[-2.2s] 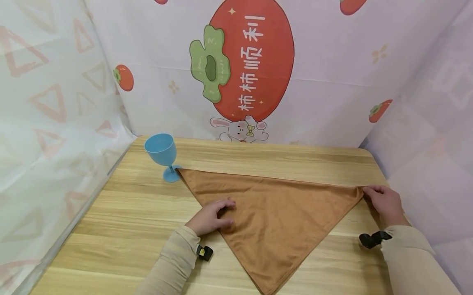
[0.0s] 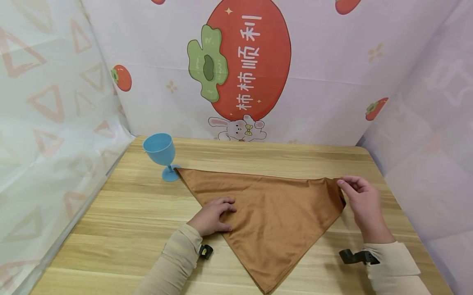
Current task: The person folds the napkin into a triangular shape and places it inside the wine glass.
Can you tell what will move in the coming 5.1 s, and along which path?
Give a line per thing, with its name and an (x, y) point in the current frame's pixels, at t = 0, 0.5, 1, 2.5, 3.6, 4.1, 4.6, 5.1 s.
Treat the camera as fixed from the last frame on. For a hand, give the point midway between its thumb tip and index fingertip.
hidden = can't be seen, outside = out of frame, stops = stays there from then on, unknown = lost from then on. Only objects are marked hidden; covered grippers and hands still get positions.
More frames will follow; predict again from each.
right hand: (340, 181) (333, 180) (326, 181) (316, 185) (348, 184) (333, 205) (332, 195) (338, 188)

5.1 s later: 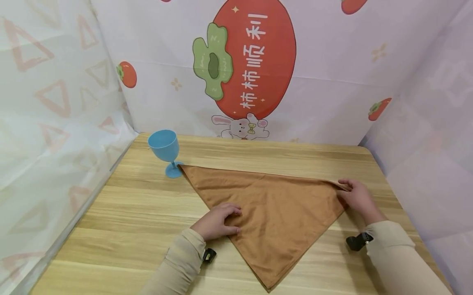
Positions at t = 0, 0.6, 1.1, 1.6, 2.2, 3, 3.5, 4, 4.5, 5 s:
left hand: (241, 224) (241, 223) (242, 222) (246, 225) (248, 224) (245, 222) (246, 225) (246, 226) (248, 226) (252, 228)
right hand: (340, 187) (361, 178) (353, 183) (334, 193) (322, 202) (307, 215) (299, 222) (288, 235) (280, 243) (274, 264)

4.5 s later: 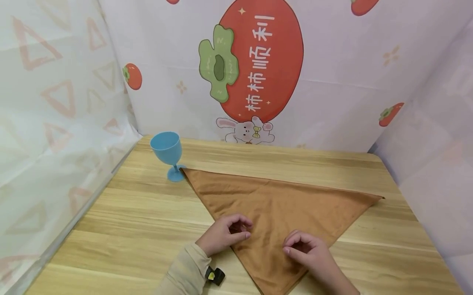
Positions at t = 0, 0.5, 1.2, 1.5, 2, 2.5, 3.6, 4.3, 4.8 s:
left hand: (251, 232) (256, 235) (256, 235) (257, 236) (258, 237) (258, 238) (266, 282) stops
right hand: (286, 251) (279, 273) (273, 294) outside outside outside (271, 283) stops

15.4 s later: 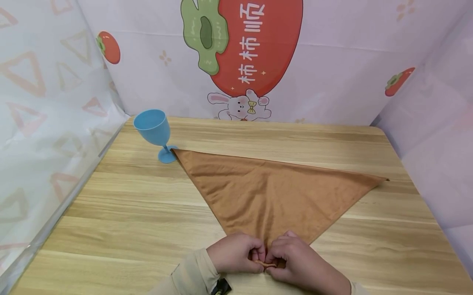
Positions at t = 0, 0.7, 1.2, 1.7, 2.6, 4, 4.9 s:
right hand: (266, 273) (265, 271) (266, 269) (267, 268) (265, 267) (266, 264) (269, 267)

